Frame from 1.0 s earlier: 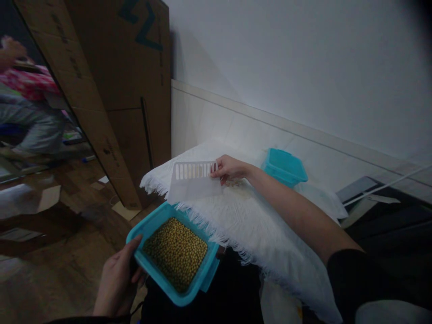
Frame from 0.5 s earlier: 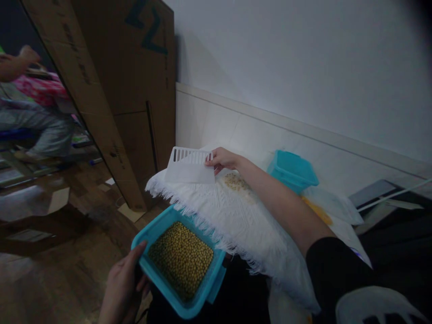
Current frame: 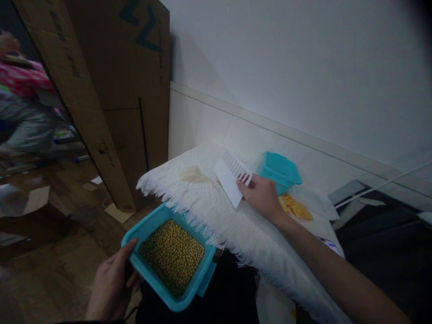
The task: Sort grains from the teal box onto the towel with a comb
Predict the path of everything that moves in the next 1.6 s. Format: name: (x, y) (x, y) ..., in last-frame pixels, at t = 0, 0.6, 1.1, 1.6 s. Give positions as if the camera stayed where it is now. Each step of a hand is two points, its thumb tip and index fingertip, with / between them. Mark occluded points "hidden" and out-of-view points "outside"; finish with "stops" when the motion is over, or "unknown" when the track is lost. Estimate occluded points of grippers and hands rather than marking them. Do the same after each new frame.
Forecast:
white slotted plastic comb: (198, 169) (218, 173) (205, 160) (204, 181)

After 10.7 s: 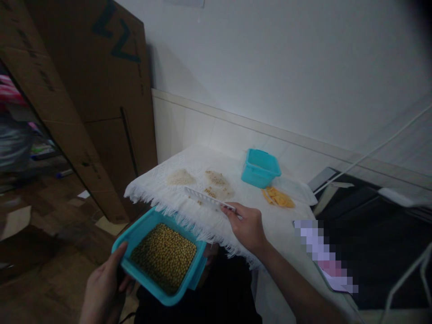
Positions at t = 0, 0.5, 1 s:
white slotted plastic comb: (210, 202) (236, 220) (215, 209)
right hand: (224, 207)/(218, 208) (249, 228)/(245, 239) (225, 223)/(217, 233)

